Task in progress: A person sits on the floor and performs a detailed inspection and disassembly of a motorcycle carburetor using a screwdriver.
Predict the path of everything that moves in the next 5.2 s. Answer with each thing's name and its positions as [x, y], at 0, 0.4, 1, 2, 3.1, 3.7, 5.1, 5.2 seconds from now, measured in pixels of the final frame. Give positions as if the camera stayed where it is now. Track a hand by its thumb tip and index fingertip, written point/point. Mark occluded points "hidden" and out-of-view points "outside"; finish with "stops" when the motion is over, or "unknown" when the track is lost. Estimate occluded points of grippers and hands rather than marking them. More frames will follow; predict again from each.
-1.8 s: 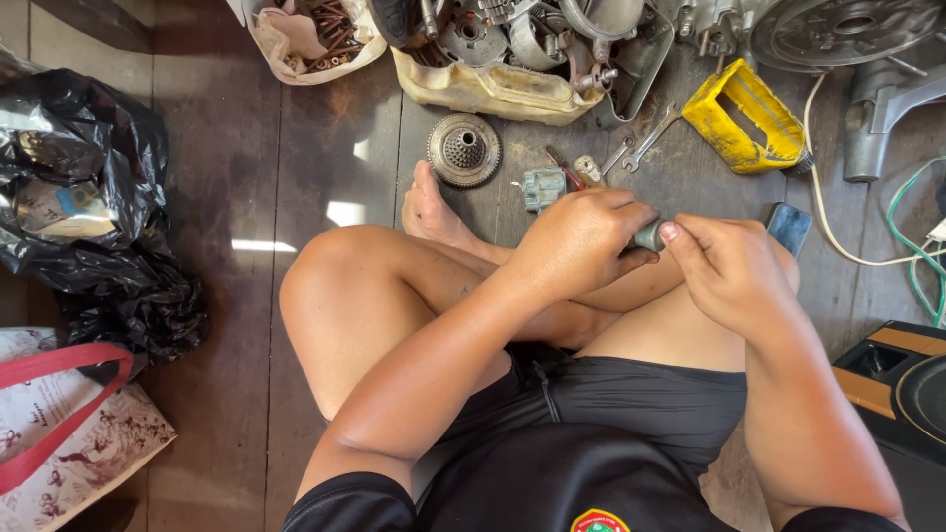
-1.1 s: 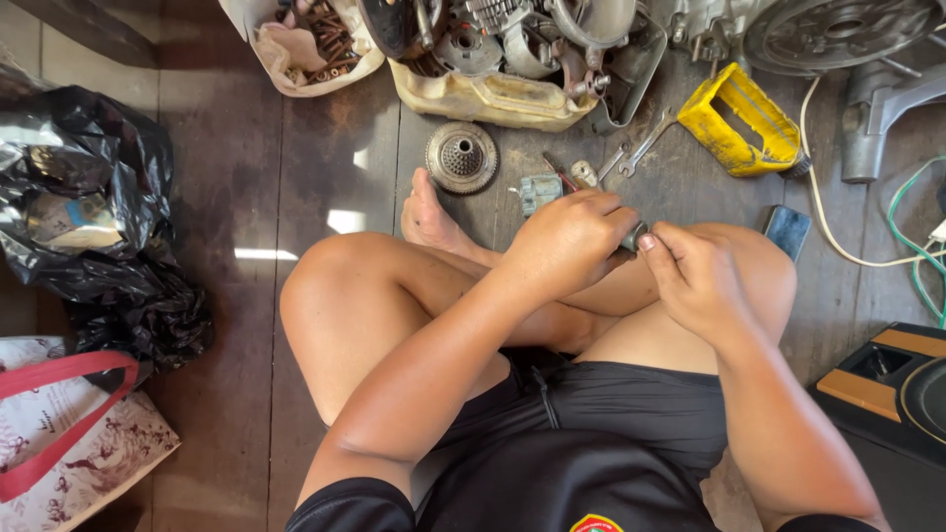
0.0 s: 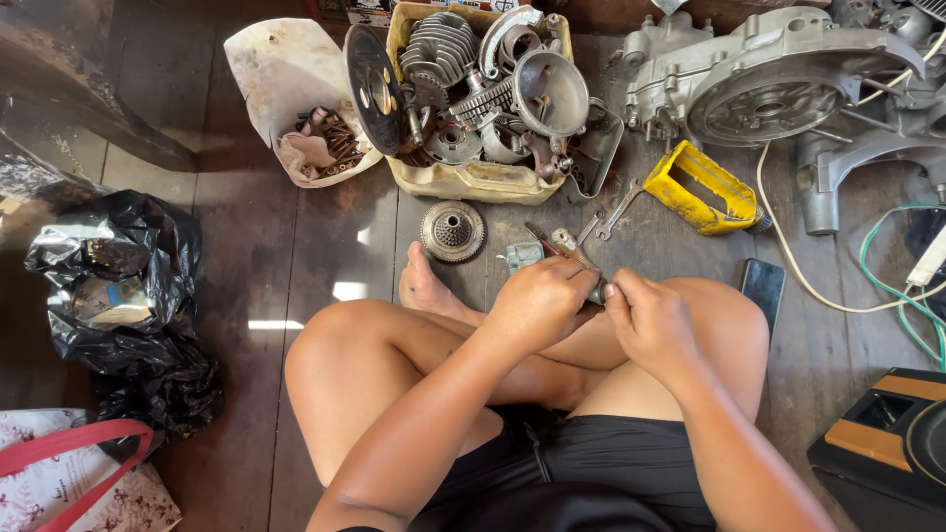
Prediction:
gray carburetor section with yellow float: [597, 291] [594, 286] [595, 291] [575, 264] [623, 298] [612, 305] [539, 220] [545, 226]
screwdriver with worn brown handle: [565, 241] [565, 241] [565, 241] [565, 241] [565, 241] [565, 241] [570, 254] [584, 232]
left hand: [592, 311]/[588, 282] [596, 308]/[596, 271] [598, 300]/[595, 271] [581, 284]/[579, 246] [609, 318]/[618, 285] [605, 314]/[612, 279] [560, 235]/[545, 205] [569, 241]/[556, 206]
right hand: [613, 290]/[620, 304] [617, 287]/[619, 305] [628, 285]/[622, 293] [588, 280]/[592, 241] [613, 319]/[634, 286] [638, 301]/[648, 295] [571, 272]/[581, 251] [584, 256]/[595, 236]

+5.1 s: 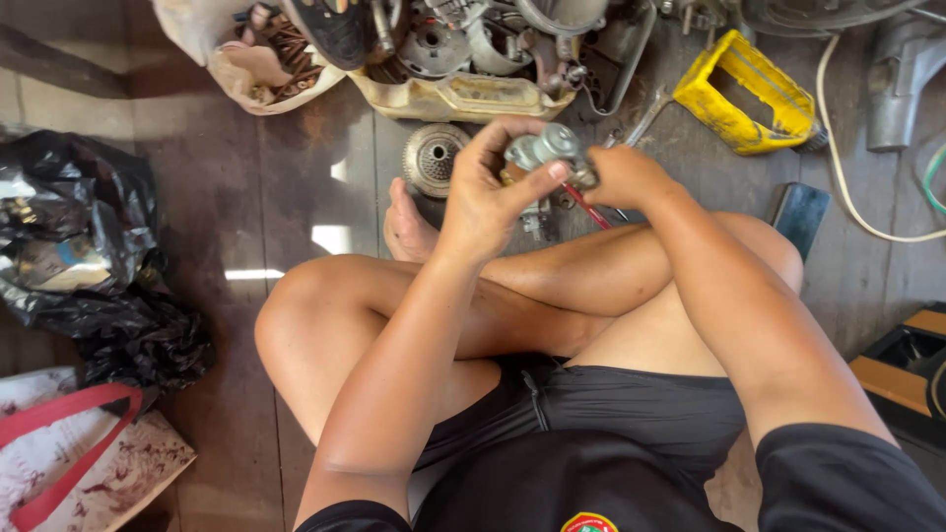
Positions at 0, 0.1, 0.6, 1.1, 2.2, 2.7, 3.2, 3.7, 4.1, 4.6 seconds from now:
gray carburetor section with yellow float: [541, 152] [549, 161] [575, 220] [577, 218] [547, 212] [541, 213] [523, 198] [522, 204] [516, 196] [569, 261]
screwdriver with worn brown handle: [587, 174] [604, 148] [786, 176] [779, 165] [745, 189] [730, 197] [702, 186] [702, 191] [679, 173] [733, 282]
left hand: [566, 172]/[550, 131] [577, 181]/[563, 134] [584, 243]/[600, 215] [593, 244]/[600, 204] [574, 239]/[570, 195] [567, 241]/[566, 196] [547, 227]/[545, 180] [545, 236]/[547, 191] [537, 227]/[534, 184] [571, 296]/[594, 242]
right hand: [586, 198]/[599, 172] [602, 180]/[616, 156] [814, 211]/[856, 111] [782, 188]/[834, 114] [784, 189]/[839, 125] [743, 219]/[793, 167] [709, 225]/[757, 159] [718, 236]/[759, 169] [701, 176]/[703, 149] [739, 307]/[747, 263]

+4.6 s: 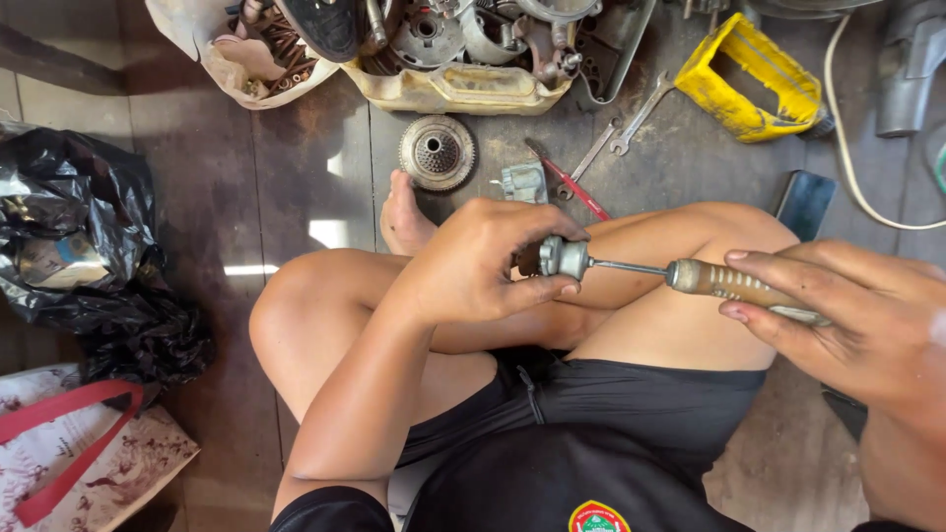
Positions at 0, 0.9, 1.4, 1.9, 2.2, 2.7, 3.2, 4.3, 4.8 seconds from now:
gray carburetor section with yellow float: [553, 257] [613, 393] [535, 440] [557, 514] [555, 517] [553, 486] [538, 387] [550, 345] [580, 343]
screwdriver with worn brown handle: [718, 281] [745, 429] [649, 451] [654, 497] [644, 488] [630, 463] [607, 393] [625, 341] [654, 351]
left hand: [555, 293]/[577, 238] [603, 417]/[631, 378] [528, 463]/[544, 420] [557, 516]/[565, 488] [549, 524]/[559, 494] [552, 479]/[557, 458] [572, 438]/[556, 383] [573, 397]/[558, 310] [561, 380]/[540, 357]
right hand: [731, 305]/[739, 259] [742, 460]/[731, 404] [655, 482]/[633, 424] [664, 519]/[629, 475] [657, 508]/[616, 467] [635, 489]/[598, 439] [557, 411]/[592, 377] [565, 364]/[606, 329] [590, 362]/[637, 341]

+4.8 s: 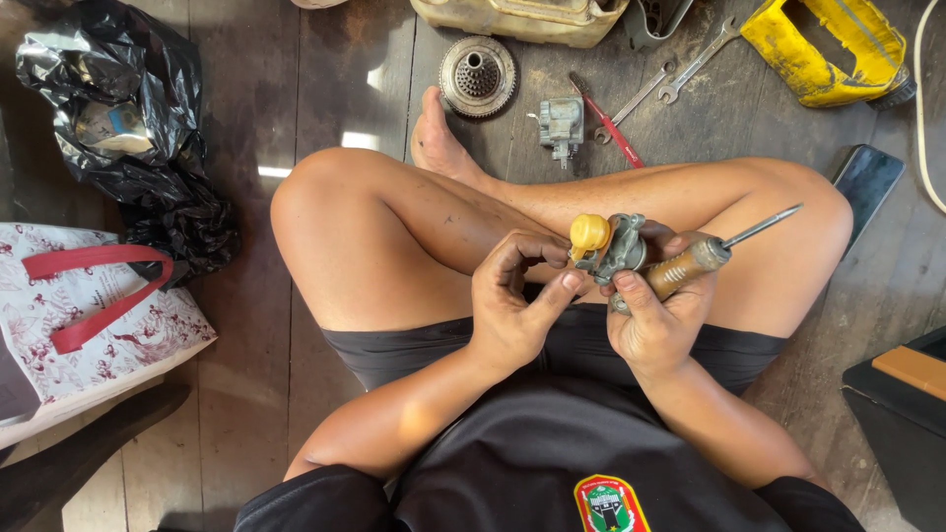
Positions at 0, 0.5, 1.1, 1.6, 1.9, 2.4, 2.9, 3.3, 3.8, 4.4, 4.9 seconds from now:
gray carburetor section with yellow float: [609, 247] [581, 244] [495, 208] [469, 194] [469, 194] [475, 197] [473, 196] [476, 201] [479, 203] stops
screwdriver with worn brown handle: [689, 265] [663, 271] [596, 273] [568, 279] [558, 274] [550, 267] [545, 270] [551, 286] [548, 295] [560, 289] [541, 281]
left hand: [583, 277]/[564, 258] [590, 289]/[603, 191] [490, 214]/[536, 171] [465, 182]/[503, 160] [458, 185]/[495, 165] [465, 185]/[499, 166] [465, 186]/[497, 169] [478, 194]/[506, 178] [484, 202]/[511, 183] [479, 201]/[519, 178] [511, 216]/[525, 183]
right hand: [617, 272]/[671, 254] [593, 270]/[648, 257] [571, 291]/[586, 247] [563, 287]/[555, 251] [553, 284]/[542, 248] [556, 277]/[540, 246] [546, 279]/[535, 250] [541, 293]/[541, 262] [551, 304]/[545, 272] [559, 304]/[552, 264] [543, 295]/[527, 260]

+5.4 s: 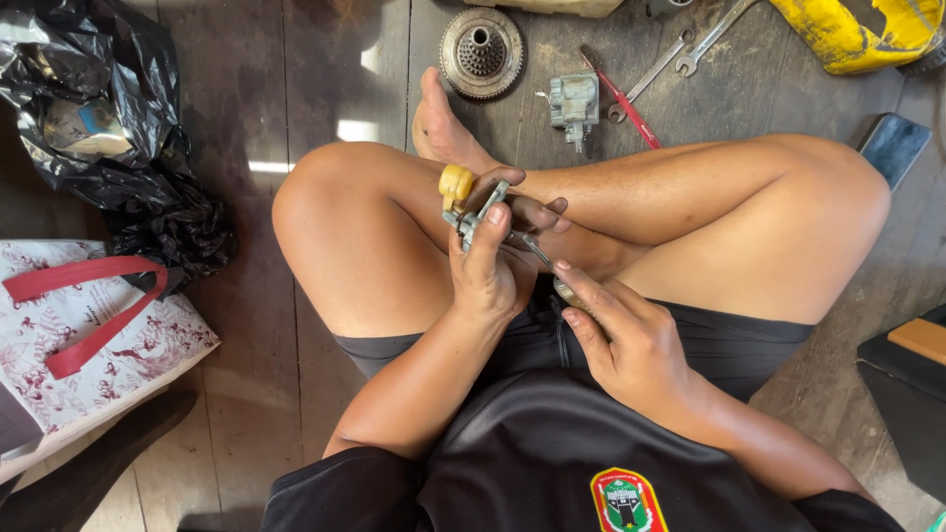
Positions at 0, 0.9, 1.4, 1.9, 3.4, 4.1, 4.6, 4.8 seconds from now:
gray carburetor section with yellow float: [477, 211] [478, 218] [489, 220] [497, 212] [685, 160] [669, 114] [667, 127] [663, 131]
screwdriver with worn brown handle: [568, 291] [567, 301] [577, 315] [573, 312] [778, 150] [738, 128] [748, 149] [739, 163]
left hand: [499, 209]/[514, 172] [501, 220]/[517, 165] [519, 227]/[529, 176] [522, 214]/[540, 179] [679, 220]/[734, 45] [645, 103]/[650, 79] [645, 110]/[653, 84] [644, 110]/[651, 89]
right hand: [566, 307]/[549, 263] [561, 313]/[541, 270] [574, 320]/[552, 283] [578, 317]/[553, 278] [746, 161]/[734, 121] [717, 144]/[707, 109] [695, 155]/[696, 138] [680, 168]/[692, 145]

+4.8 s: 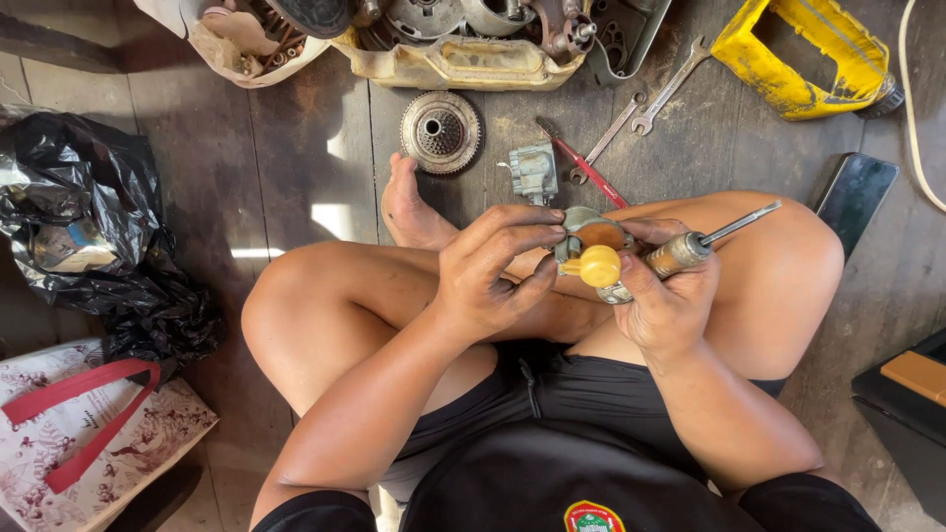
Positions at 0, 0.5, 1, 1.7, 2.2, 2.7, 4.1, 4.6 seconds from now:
gray carburetor section with yellow float: [591, 245] [592, 242] [591, 238] [543, 225] [509, 194] [536, 206] [579, 254] [576, 254]
screwdriver with worn brown handle: [673, 257] [675, 249] [676, 236] [619, 215] [525, 236] hidden [489, 206] [489, 206]
left hand: [561, 249]/[563, 233] [563, 250]/[563, 230] [546, 251]/[558, 198] [543, 219]/[549, 201] [499, 187]/[497, 163] [525, 203]/[524, 180] [567, 280]/[572, 223] [567, 279]/[571, 222]
right hand: [619, 265]/[630, 238] [627, 245]/[628, 226] [624, 231]/[629, 219] [602, 209]/[591, 185] [518, 241]/[525, 199] [524, 246]/[556, 177] [592, 269]/[616, 241] [576, 275]/[603, 230]

